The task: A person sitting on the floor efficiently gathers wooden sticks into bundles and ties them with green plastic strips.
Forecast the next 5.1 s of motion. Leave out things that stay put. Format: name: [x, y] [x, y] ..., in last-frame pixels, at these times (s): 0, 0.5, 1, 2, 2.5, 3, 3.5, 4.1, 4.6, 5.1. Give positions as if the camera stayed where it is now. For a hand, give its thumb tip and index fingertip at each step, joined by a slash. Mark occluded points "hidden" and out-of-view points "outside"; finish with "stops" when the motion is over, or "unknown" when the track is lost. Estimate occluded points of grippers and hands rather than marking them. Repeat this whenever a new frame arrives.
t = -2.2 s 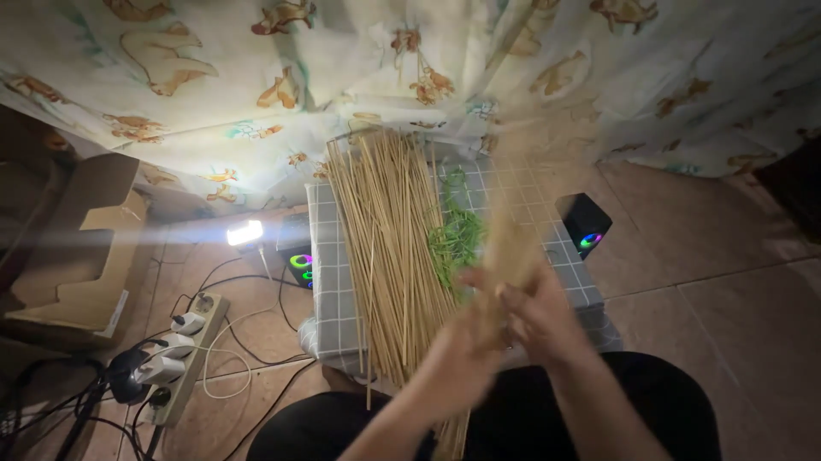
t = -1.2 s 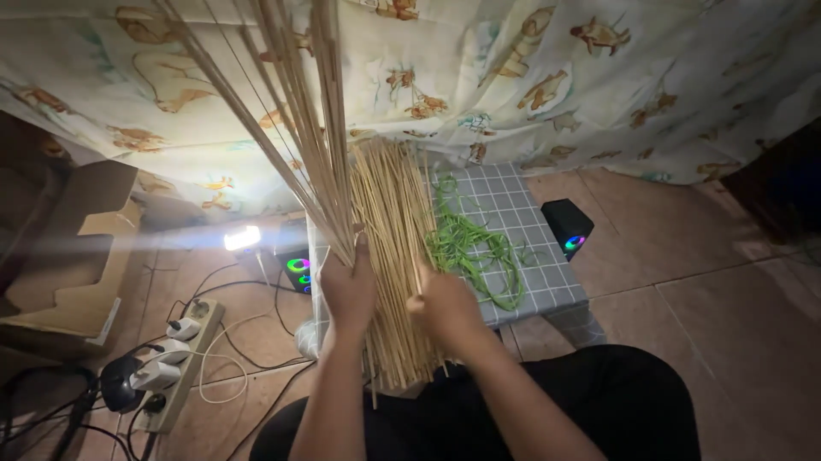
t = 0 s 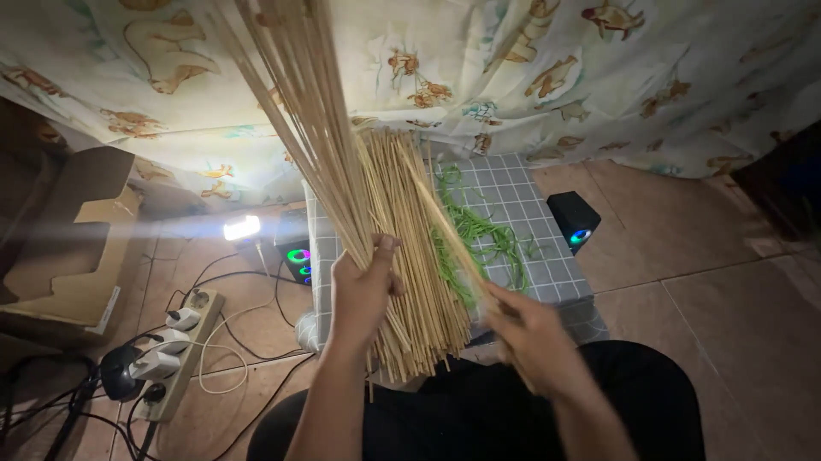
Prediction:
bundle of wooden sticks: [331, 173] [340, 182] [245, 168] [288, 172] [304, 180] [296, 144] [249, 151] [322, 181] [197, 161] [258, 141]
left hand: [386, 244]/[389, 245] [414, 255]/[417, 241] [335, 225]/[343, 226] [370, 242]/[382, 249] [389, 248]/[397, 239] [352, 230]/[350, 240] [343, 224]/[345, 225] [406, 260]/[409, 239] [319, 232]/[318, 220] [345, 226]/[347, 217]
right hand: [488, 321]/[482, 284] [432, 319]/[415, 283] [424, 304]/[433, 276] [478, 328]/[466, 288] [442, 314]/[422, 298] [427, 291]/[431, 260] [474, 298]/[469, 264] [431, 322]/[422, 296] [438, 304]/[451, 281] [488, 314]/[482, 292]

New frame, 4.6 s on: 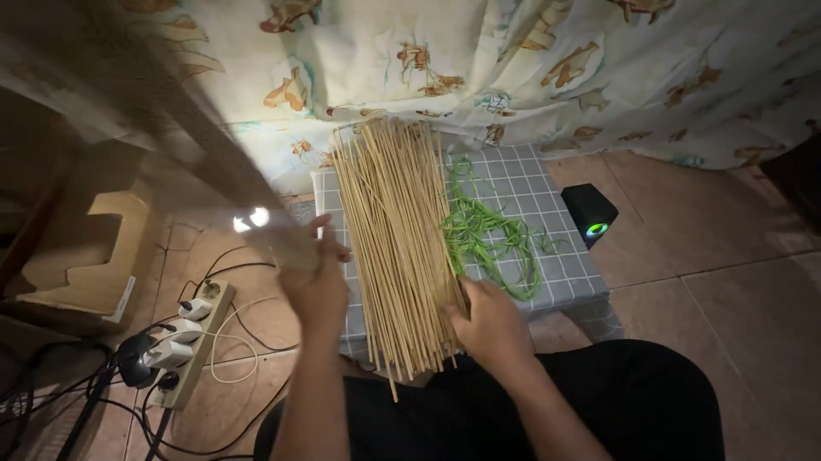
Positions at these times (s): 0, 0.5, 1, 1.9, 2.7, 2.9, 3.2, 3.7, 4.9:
bundle of wooden sticks: [205, 160] [266, 139] [324, 183] [265, 163] [309, 167] [312, 185] [239, 210] [266, 213] [369, 142]
left hand: [328, 232]/[326, 220] [353, 226]/[356, 216] [411, 253]/[435, 235] [373, 244]/[374, 240] [395, 243]/[413, 244] [409, 252]/[425, 246] [381, 249]/[392, 256] [419, 265]/[419, 247] [368, 248]/[358, 242]
right hand: [448, 306]/[462, 282] [500, 317]/[494, 294] [453, 324]/[442, 300] [446, 309]/[454, 302] [473, 314]/[468, 305] [439, 313]/[435, 306] [418, 362]/[436, 289] [463, 328]/[453, 307] [449, 308]/[456, 303]

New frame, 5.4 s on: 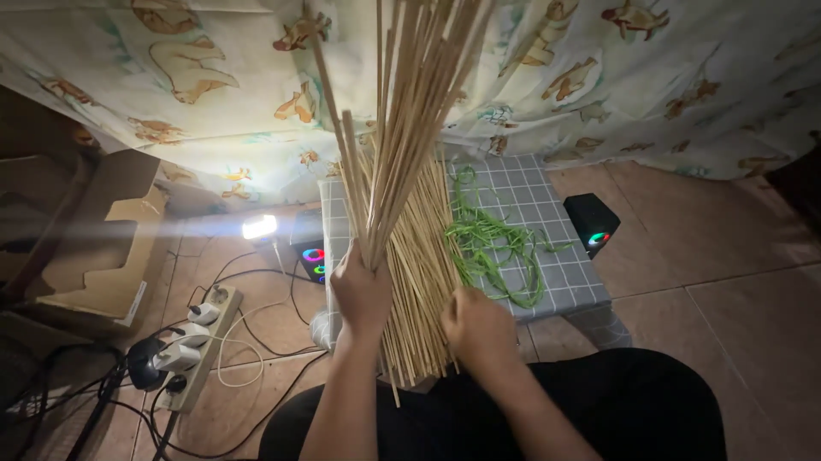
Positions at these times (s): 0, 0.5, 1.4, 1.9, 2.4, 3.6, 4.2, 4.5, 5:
bundle of wooden sticks: [395, 160] [327, 172] [243, 196] [249, 172] [327, 155] [355, 187] [331, 189] [225, 173] [339, 159]
left hand: [376, 258]/[371, 245] [395, 252]/[399, 253] [391, 268]/[388, 241] [337, 242]/[338, 232] [368, 241]/[356, 243] [455, 284]/[458, 291] [446, 284]/[436, 247] [353, 234]/[345, 232] [376, 234]/[361, 234]
right hand: [452, 306]/[461, 311] [569, 316]/[570, 297] [500, 310]/[490, 316] [499, 336]/[506, 345] [485, 346]/[494, 341] [438, 351]/[447, 278] [429, 351]/[459, 277] [445, 291]/[445, 279] [437, 274]/[444, 284]

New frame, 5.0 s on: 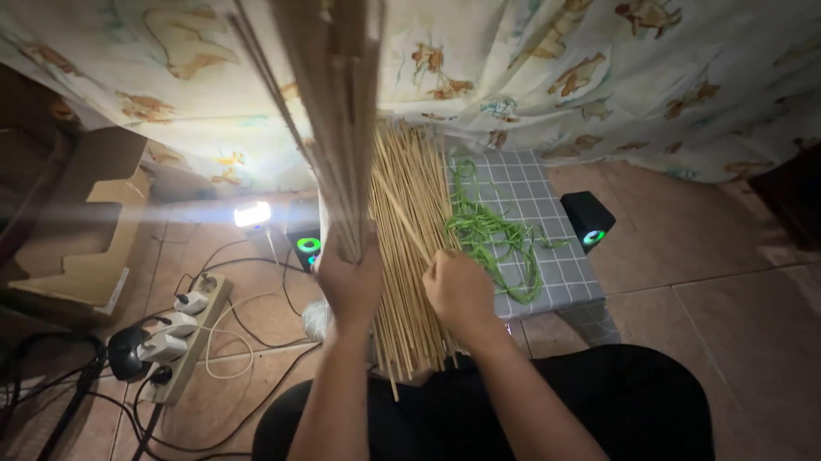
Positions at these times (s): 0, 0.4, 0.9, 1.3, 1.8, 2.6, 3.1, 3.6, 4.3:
bundle of wooden sticks: [340, 147] [314, 153] [259, 188] [242, 179] [294, 140] [488, 142] [458, 151] [438, 177] [496, 180]
green plastic strip: hidden hidden hidden hidden [481, 240] [530, 227] [496, 219] [474, 238] [487, 264]
left hand: [376, 227]/[360, 226] [385, 235]/[393, 241] [393, 245]/[400, 233] [396, 250]/[400, 239] [368, 238]/[362, 231] [484, 226]/[477, 222] [487, 224]/[481, 220] [464, 247]/[461, 245] [472, 265]/[470, 242]
right hand: [434, 269]/[441, 279] [480, 291]/[478, 283] [436, 315]/[442, 284] [471, 297]/[455, 274] [494, 215]/[492, 212] [562, 220]/[562, 215] [479, 384]/[465, 354] [464, 378]/[457, 364] [518, 394]/[522, 395]

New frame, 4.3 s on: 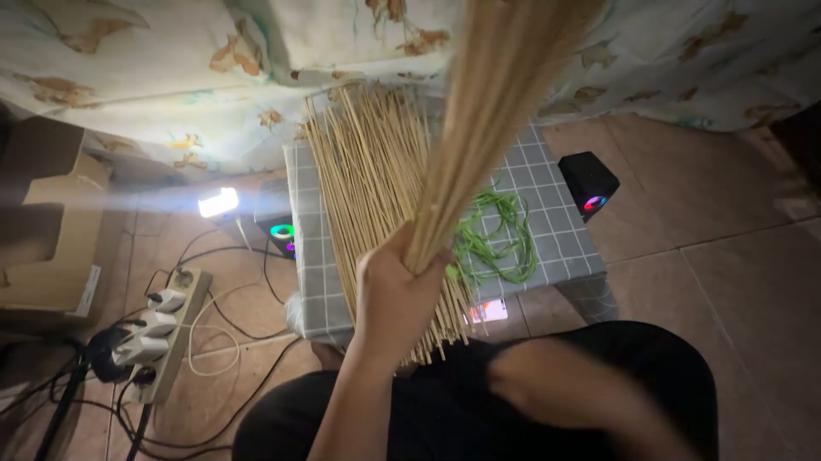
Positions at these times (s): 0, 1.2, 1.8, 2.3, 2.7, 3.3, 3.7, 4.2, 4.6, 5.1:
bundle of wooden sticks: [472, 147] [301, 111] [181, 119] [290, 148] [280, 160] [332, 184] [235, 331] [308, 395] [329, 413] [145, 303]
green plastic strip: [464, 250] [446, 262] [512, 329] [454, 332] [570, 360] [613, 376] [647, 382] [659, 380] [624, 398] [472, 333]
left hand: [446, 252]/[444, 224] [327, 225]/[335, 249] [296, 231]/[299, 238] [393, 235]/[399, 236] [399, 237]/[415, 248] [465, 294]/[373, 253] [454, 397]/[432, 381] [467, 385]/[449, 359] [487, 380]/[469, 317] [393, 290]/[387, 282]

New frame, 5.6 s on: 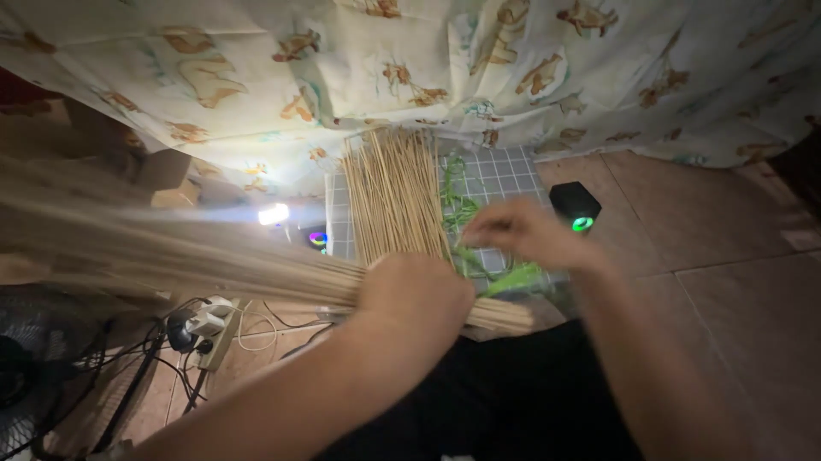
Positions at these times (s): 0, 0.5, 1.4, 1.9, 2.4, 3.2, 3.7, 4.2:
bundle of wooden sticks: [257, 269] [215, 291] [301, 333] [315, 337] [322, 338] [266, 343] [343, 363] [429, 332]
green plastic strip: [494, 279] [474, 304] [467, 315] [489, 321] [484, 326] [455, 309] [496, 347] [448, 260]
left hand: [443, 299]/[432, 304] [415, 304]/[407, 312] [434, 330]/[426, 320] [456, 337]/[442, 324] [443, 329]/[467, 304] [417, 308]/[411, 307] [502, 354]/[452, 339] [473, 266]/[446, 267]
right hand: [472, 251]/[466, 252] [490, 285]/[478, 280] [461, 360]/[452, 357] [478, 334]/[474, 333] [483, 312]/[469, 309] [462, 354]/[454, 357] [478, 300]/[472, 307] [485, 287]/[485, 298]

